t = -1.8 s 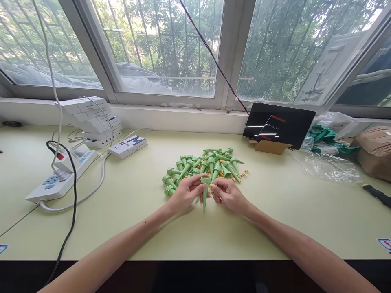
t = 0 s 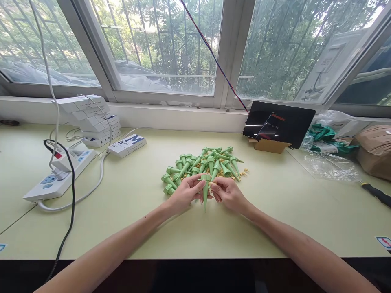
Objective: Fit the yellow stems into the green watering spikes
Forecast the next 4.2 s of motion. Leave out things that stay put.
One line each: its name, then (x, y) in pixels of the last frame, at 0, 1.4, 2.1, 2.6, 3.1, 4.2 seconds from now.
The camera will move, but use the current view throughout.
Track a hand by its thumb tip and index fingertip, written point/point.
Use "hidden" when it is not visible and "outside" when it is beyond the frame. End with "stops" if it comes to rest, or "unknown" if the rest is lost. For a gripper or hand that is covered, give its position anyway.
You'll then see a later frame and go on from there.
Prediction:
green watering spike: (205, 191) (206, 194) (208, 208) stops
yellow cross-shaped valve stem: (211, 188) (211, 191) (213, 198) (214, 203) stops
left hand: (208, 181)/(212, 177) (209, 184)/(212, 178) (203, 183)/(192, 193) (196, 174)/(191, 185) (198, 178)/(194, 188) (201, 182)/(200, 187)
right hand: (210, 184)/(218, 195) (210, 185)/(217, 197) (210, 200)/(223, 203) (221, 175)/(229, 183) (225, 169)/(229, 176) (219, 179)/(214, 180)

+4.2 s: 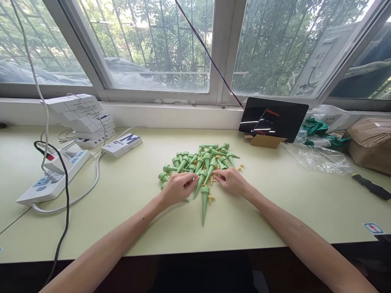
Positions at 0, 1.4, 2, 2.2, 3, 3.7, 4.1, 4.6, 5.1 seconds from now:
green watering spike: (205, 203) (205, 203) (205, 203) (205, 203) (205, 203) (205, 204) (204, 206) (203, 197) (202, 187)
yellow cross-shaped valve stem: (211, 199) (211, 199) (211, 199) (211, 199) (211, 199) (211, 199) (211, 202) (210, 191) (207, 182)
left hand: (197, 179)/(197, 184) (200, 181)/(194, 190) (200, 182)/(193, 190) (199, 182)/(194, 190) (200, 182)/(196, 191) (209, 194)/(207, 189) (208, 194)/(207, 193) (204, 186)/(205, 187) (201, 179)/(201, 178)
right hand: (215, 176)/(211, 177) (214, 179)/(214, 179) (215, 176)/(214, 179) (215, 171)/(218, 177) (216, 168)/(221, 174) (216, 167)/(221, 171) (213, 170)/(217, 173) (213, 172)/(213, 176) (214, 170)/(214, 175)

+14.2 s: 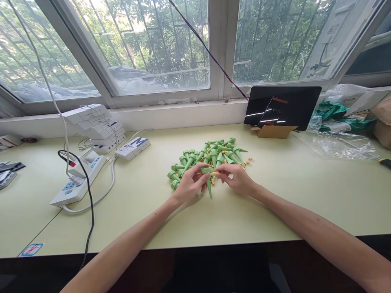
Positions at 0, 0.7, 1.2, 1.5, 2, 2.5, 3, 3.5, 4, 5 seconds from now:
right hand: (217, 174)/(215, 175) (217, 173)/(215, 176) (217, 175)/(217, 180) (217, 174)/(214, 175) (217, 173)/(220, 181) (217, 174)/(217, 177) (218, 174)/(217, 178) (217, 175)/(216, 176) (217, 175)/(216, 176) (217, 173)/(219, 181)

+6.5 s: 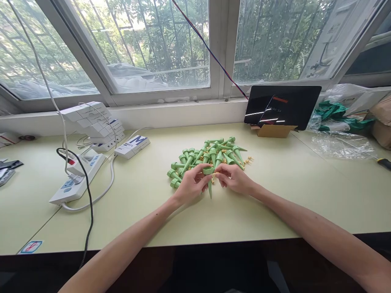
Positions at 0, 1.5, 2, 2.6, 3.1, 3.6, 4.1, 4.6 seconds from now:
green watering spike: (210, 181) (206, 182) (207, 182) (211, 182) (220, 179) (224, 188) (231, 186) (231, 186)
left hand: (213, 176)/(213, 168) (215, 178)/(213, 169) (215, 179)/(213, 169) (217, 181)/(214, 168) (217, 184)/(215, 174) (214, 182)/(215, 178) (213, 181)/(214, 183) (213, 181)/(213, 185)
right hand: (216, 174)/(217, 178) (215, 175)/(217, 182) (215, 173)/(223, 185) (215, 174)/(215, 177) (218, 169)/(218, 175) (220, 179)/(221, 185) (227, 177)/(227, 183) (225, 173)/(223, 176)

